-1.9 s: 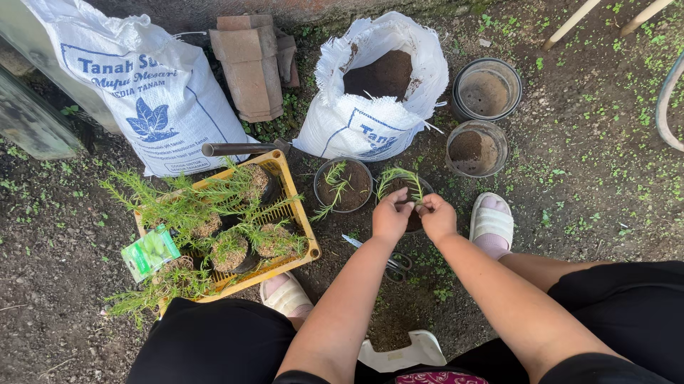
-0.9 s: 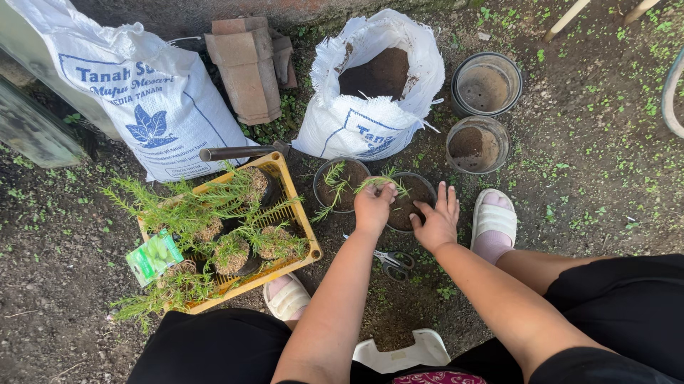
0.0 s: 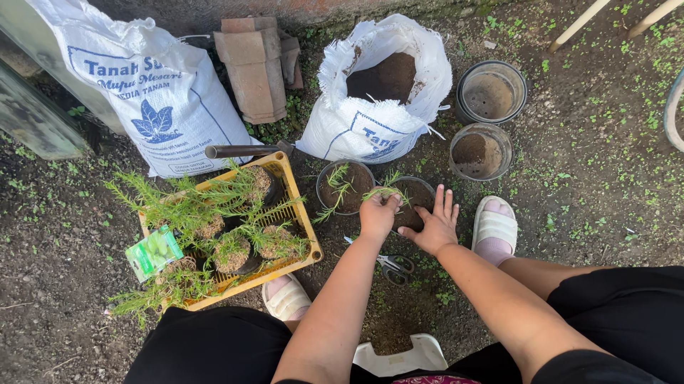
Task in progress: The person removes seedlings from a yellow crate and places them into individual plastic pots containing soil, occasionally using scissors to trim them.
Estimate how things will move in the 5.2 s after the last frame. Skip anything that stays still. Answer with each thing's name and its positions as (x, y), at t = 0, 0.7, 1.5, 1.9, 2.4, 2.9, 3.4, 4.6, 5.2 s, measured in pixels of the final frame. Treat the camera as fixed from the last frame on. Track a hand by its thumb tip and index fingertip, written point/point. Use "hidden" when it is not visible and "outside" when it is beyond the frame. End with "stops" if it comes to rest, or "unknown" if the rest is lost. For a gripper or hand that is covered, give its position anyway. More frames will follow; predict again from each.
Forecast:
green rosemary cutting: (385, 192) (387, 195) (395, 200) (398, 200) (414, 198) (418, 205) (414, 207) (416, 205) (419, 211)
left hand: (397, 195)/(397, 194) (399, 199)/(398, 198) (404, 202)/(405, 202) (406, 203)/(407, 202) (401, 212)/(403, 202) (413, 206)/(413, 200) (410, 207)/(408, 201) (409, 207)/(408, 202) (414, 215)/(414, 212)
right hand: (400, 233)/(416, 209) (398, 235)/(418, 211) (398, 238)/(418, 214) (413, 218)/(420, 202) (425, 206)/(426, 202) (420, 211)/(425, 196) (411, 217)/(418, 190) (426, 219)/(428, 212) (422, 222)/(425, 217)

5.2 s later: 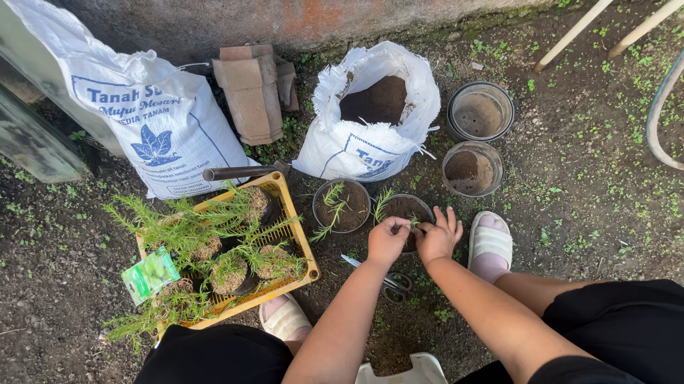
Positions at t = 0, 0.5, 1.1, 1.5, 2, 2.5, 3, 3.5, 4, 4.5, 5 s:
green rosemary cutting: (411, 223) (403, 222) (396, 225) stops
left hand: (407, 226)/(408, 224) (393, 218)/(400, 213) (379, 230)/(381, 226) (397, 261)/(404, 232) (398, 260)/(395, 229) (396, 260)/(398, 233) (401, 270)/(408, 235) (405, 272)/(415, 236) (404, 272)/(413, 234) (404, 265)/(407, 234) (393, 258)/(394, 237)
right hand: (417, 233)/(419, 228) (409, 235)/(417, 214) (405, 244)/(410, 226) (409, 241)/(410, 218) (403, 246)/(403, 224) (406, 249)/(410, 229) (422, 237)/(422, 223) (424, 222)/(411, 210) (429, 225)/(412, 212) (429, 233)/(424, 227) (401, 234)/(408, 216)

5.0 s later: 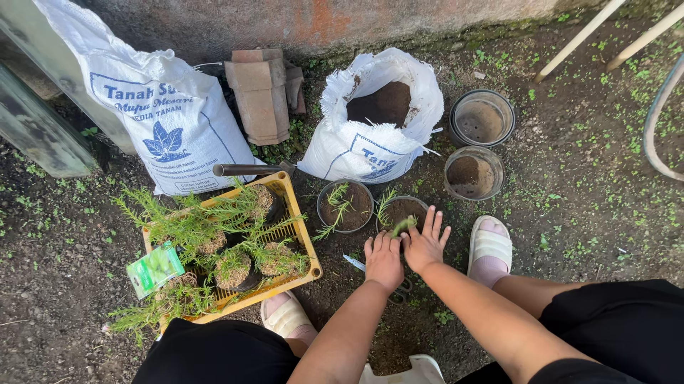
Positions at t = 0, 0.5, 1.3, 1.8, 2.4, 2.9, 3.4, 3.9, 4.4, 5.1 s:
left hand: (396, 259)/(397, 237) (394, 269)/(396, 237) (392, 262)/(393, 239) (395, 266)/(399, 237) (393, 270)/(399, 240) (391, 265)/(387, 233) (391, 264)/(388, 233) (390, 264)/(388, 233) (397, 266)/(399, 241) (390, 248)/(373, 240)
right hand: (404, 235)/(411, 218) (404, 235)/(407, 216) (414, 243)/(417, 234) (412, 189)/(404, 196) (399, 206)/(391, 207) (403, 204)/(400, 204) (399, 205)/(392, 211) (397, 209)/(394, 209) (425, 205)/(437, 200) (425, 212)/(428, 213)

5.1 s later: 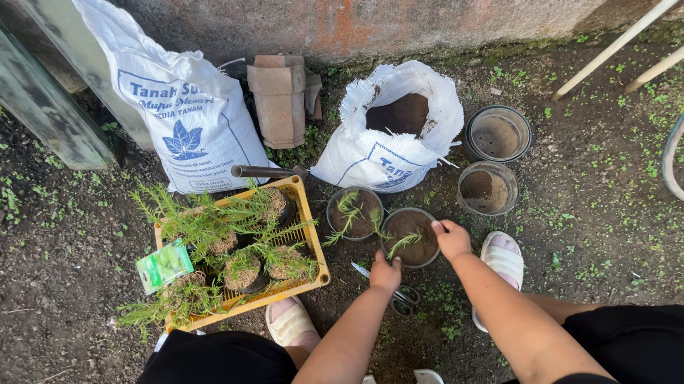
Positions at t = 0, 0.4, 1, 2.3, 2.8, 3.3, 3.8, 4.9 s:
left hand: (398, 258)/(381, 249) (403, 259)/(385, 246) (403, 260)/(384, 252) (406, 278)/(394, 243) (395, 272)/(383, 259) (366, 245)/(357, 237) (305, 253)/(291, 238) (253, 223)/(240, 204)
right hand: (434, 224)/(438, 225) (428, 244)/(433, 236) (432, 238)/(435, 237) (410, 248)/(459, 242) (410, 267)/(421, 247) (393, 273)/(402, 245) (395, 264)/(403, 235) (377, 222)/(375, 218)

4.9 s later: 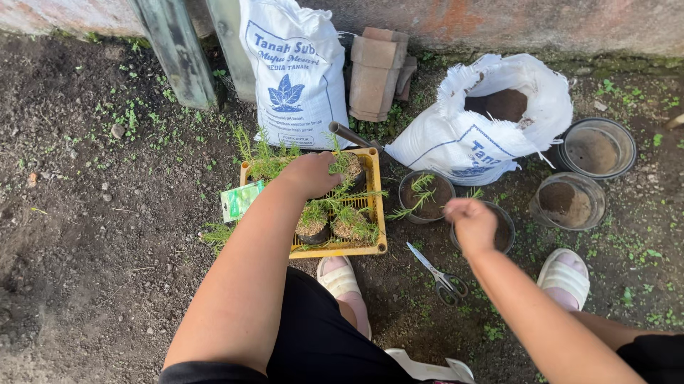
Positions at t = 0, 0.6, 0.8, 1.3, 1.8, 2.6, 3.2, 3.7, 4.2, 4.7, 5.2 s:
soil-filled plastic pot: (489, 228) (489, 228) (489, 228) (483, 236) (486, 234) (509, 223) stops
left hand: (340, 178)/(330, 159) (338, 178)/(329, 159) (337, 177)/(326, 157) (341, 182)/(331, 161) (344, 182)/(333, 162) (372, 202)/(369, 182) (405, 250)/(403, 231) (391, 249)/(386, 232) (386, 249)/(383, 233) (380, 254)/(377, 237) (388, 248)/(387, 232)
right hand: (449, 209)/(448, 205) (431, 229)/(427, 221) (487, 180)/(485, 175) (497, 253)/(500, 248) (499, 259)/(499, 249) (511, 249)/(518, 240) (466, 254)/(482, 251) (467, 250)/(473, 249) (440, 252)/(441, 246) (420, 257)/(417, 252) (446, 293)/(457, 270)

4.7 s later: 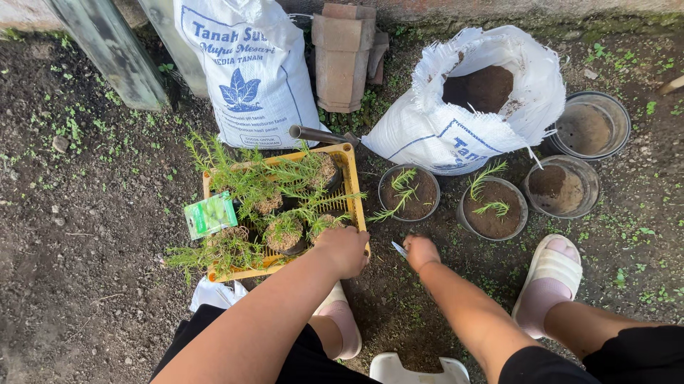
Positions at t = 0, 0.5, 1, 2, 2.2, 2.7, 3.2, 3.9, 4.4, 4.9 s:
black-handled scissors: (401, 251) (427, 268) (404, 276) (399, 290) stops
left hand: (364, 262)/(360, 242) (372, 254)/(369, 236) (376, 256)/(377, 238) (389, 256)/(390, 239) (388, 258)/(390, 240) (386, 264)/(387, 244) (380, 265)/(388, 247) (380, 262)/(385, 249) (374, 265)/(383, 249) (370, 266)/(377, 249)
right hand: (409, 250)/(405, 244) (438, 286)/(448, 261) (418, 297)/(426, 292) (505, 328)/(501, 322) (491, 305)/(494, 307) (491, 298)/(501, 298) (473, 282)/(480, 283) (471, 287)/(471, 277) (442, 269)/(447, 273) (440, 245)/(442, 246)

